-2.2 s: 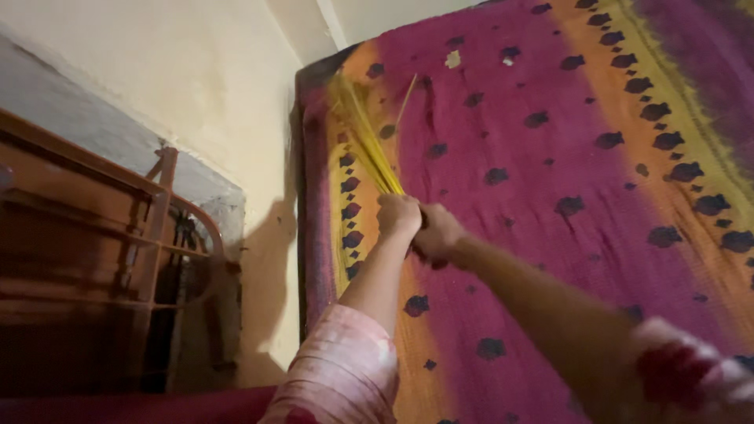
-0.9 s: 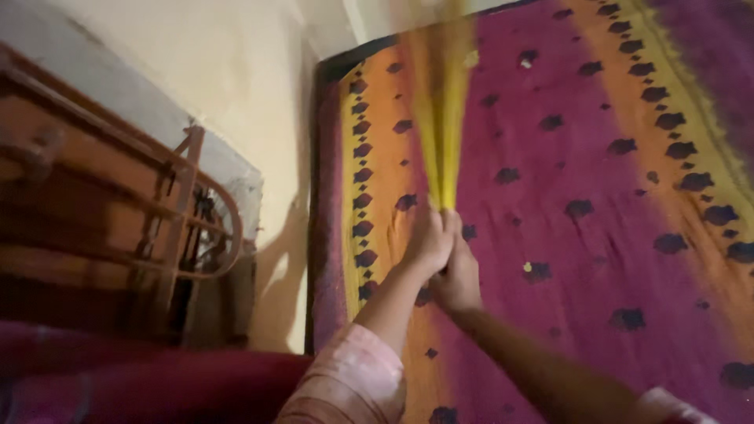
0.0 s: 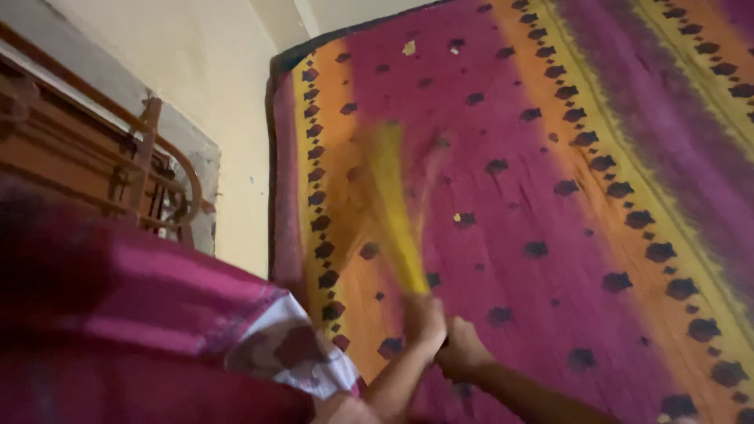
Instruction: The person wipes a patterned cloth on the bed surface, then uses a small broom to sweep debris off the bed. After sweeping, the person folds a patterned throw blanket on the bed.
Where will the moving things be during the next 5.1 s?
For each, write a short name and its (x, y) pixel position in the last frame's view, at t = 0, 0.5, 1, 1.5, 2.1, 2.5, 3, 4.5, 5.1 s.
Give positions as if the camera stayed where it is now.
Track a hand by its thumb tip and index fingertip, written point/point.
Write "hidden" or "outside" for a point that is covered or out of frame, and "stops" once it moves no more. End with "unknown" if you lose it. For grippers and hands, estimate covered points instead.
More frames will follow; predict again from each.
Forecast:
yellow stick hand broom: (403, 247) (461, 267) (431, 367) (594, 296) (664, 304) outside (708, 408) outside outside
left hand: (434, 295)/(424, 292) (487, 325)/(465, 319) (497, 407)/(474, 404) (607, 322)/(592, 322) (680, 329)/(642, 331) outside outside outside outside
right hand: (431, 351)/(434, 346) (489, 392)/(487, 357) outside (663, 421)/(639, 405) outside outside outside outside outside

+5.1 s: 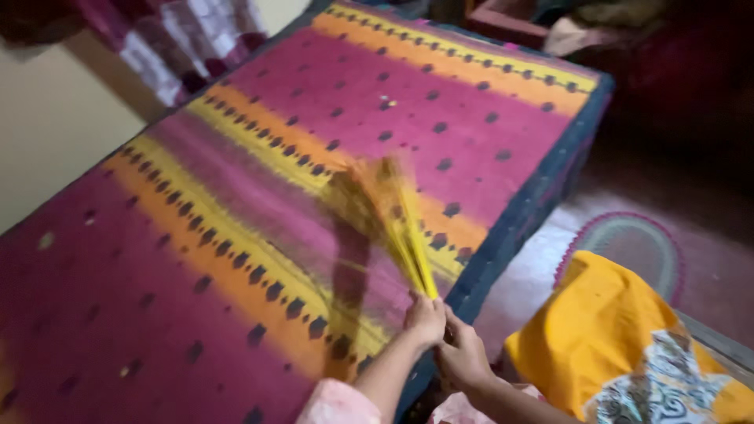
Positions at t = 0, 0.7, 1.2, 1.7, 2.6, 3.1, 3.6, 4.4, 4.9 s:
yellow stick hand broom: (409, 253) (355, 275) (502, 202) (339, 177) (393, 135) (351, 177) (548, 82) (450, 90) (450, 63)
left hand: (438, 297)/(413, 291) (404, 301)/(397, 306) (494, 249)/(483, 243) (367, 194)/(380, 207) (407, 181)/(411, 193) (387, 202)/(399, 211) (533, 129)/(528, 145) (467, 119)/(470, 133) (463, 95)/(464, 110)
right hand: (436, 341)/(437, 308) (420, 340)/(401, 306) (464, 279)/(474, 270) (386, 229)/(383, 220) (409, 230)/(413, 193) (398, 227)/(397, 223) (507, 137)/(514, 133) (474, 127)/(473, 123) (486, 119)/(481, 87)

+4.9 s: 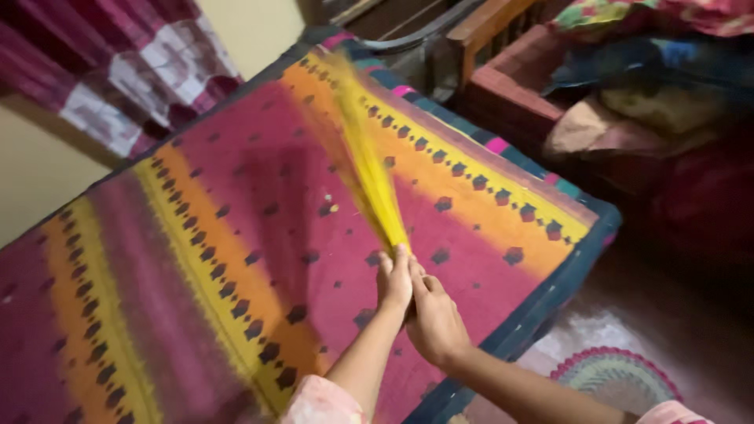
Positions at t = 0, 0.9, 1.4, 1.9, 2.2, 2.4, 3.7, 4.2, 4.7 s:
yellow stick hand broom: (381, 203) (472, 201) (432, 233) (438, 232) (231, 324) (159, 364) outside outside outside
left hand: (399, 242)/(404, 251) (462, 253)/(458, 268) (446, 275)/(435, 281) (428, 276)/(417, 279) (277, 331)/(290, 347) (208, 375)/(217, 386) outside outside outside
right hand: (413, 307)/(413, 254) (441, 313)/(476, 265) (431, 324)/(457, 298) (391, 333)/(416, 305) (280, 412)/(277, 394) outside/(204, 406) outside outside outside

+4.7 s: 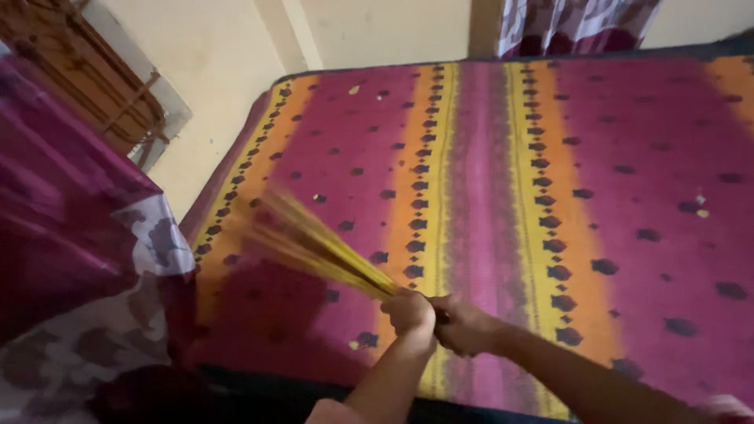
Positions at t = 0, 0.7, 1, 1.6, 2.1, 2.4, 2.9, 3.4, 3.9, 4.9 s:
yellow stick hand broom: (348, 265) outside (648, 248) (730, 344) outside outside outside outside outside outside
left hand: (401, 289)/(402, 305) (723, 316)/(712, 336) (670, 292)/(668, 319) outside outside outside outside outside outside outside
right hand: (430, 328)/(413, 319) (680, 335)/(718, 320) (675, 350)/(678, 310) outside outside outside outside outside outside outside

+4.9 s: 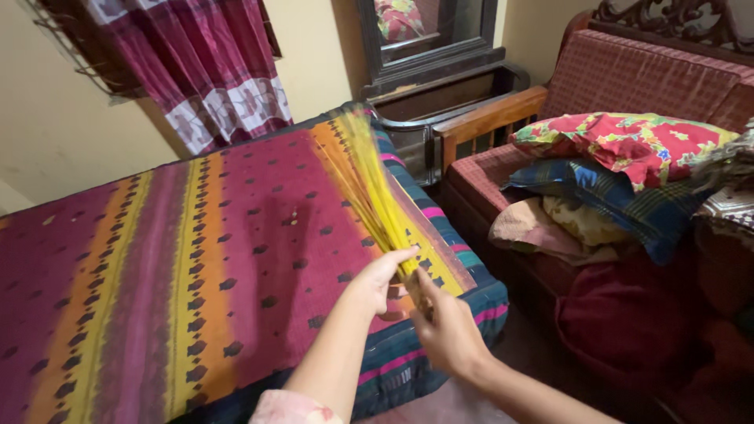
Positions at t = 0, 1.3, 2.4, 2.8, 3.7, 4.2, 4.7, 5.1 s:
yellow stick hand broom: (384, 224) (425, 122) (510, 126) (515, 166) (522, 140) stops
left hand: (412, 248)/(414, 264) (463, 139)/(470, 153) (539, 147)/(537, 154) (544, 187)/(548, 194) (567, 111)/(567, 120) (630, 81)/(631, 89) outside outside
right hand: (413, 310)/(419, 265) (460, 160)/(471, 144) (561, 151)/(558, 135) (571, 190)/(566, 174) (587, 87)/(595, 83) (661, 46)/(671, 51) outside outside

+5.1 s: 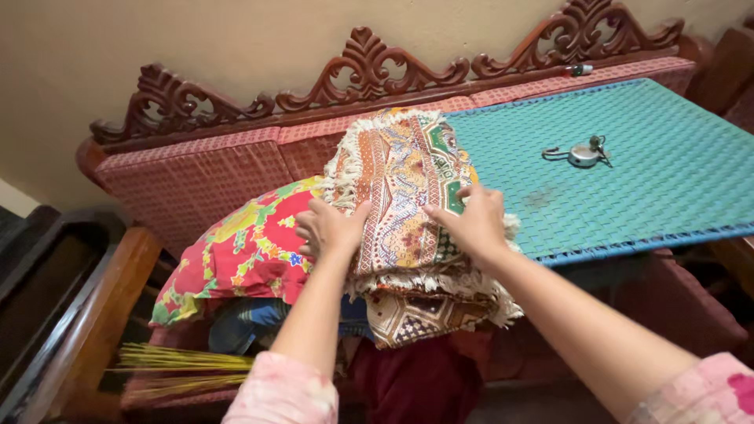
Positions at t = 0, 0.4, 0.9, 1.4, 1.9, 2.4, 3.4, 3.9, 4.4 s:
fringed orange patterned cloth: (403, 194) (422, 177) (473, 147) (559, 143) (510, 113) (610, 107) stops
fringed orange patterned cloth: hidden hidden hidden (466, 112) (466, 112) (456, 117) (525, 119) (550, 129) (550, 129)
fringed orange patterned cloth: hidden hidden (419, 228) (419, 228) (419, 228) (419, 228) (409, 199) (426, 160) (487, 129)
folded hexagon-patterned sheet: (418, 320) (418, 320) (418, 320) (418, 320) (418, 320) (418, 320) (418, 320) (418, 320) (417, 246)
left hand: (372, 206)/(325, 208) (379, 199)/(332, 193) (378, 154)/(378, 158) (410, 175)/(379, 163) (394, 182)/(386, 176) (406, 101)/(401, 109) (348, 188)/(328, 183) (407, 99)/(415, 99) (372, 190)/(335, 205)
right hand: (428, 211)/(461, 203) (441, 198)/(446, 202) (528, 134)/(539, 123) (623, 124)/(640, 111) (503, 168)/(515, 133) (436, 165)/(439, 129) (527, 144)/(548, 112) (444, 124)/(460, 117) (550, 112)/(558, 92)

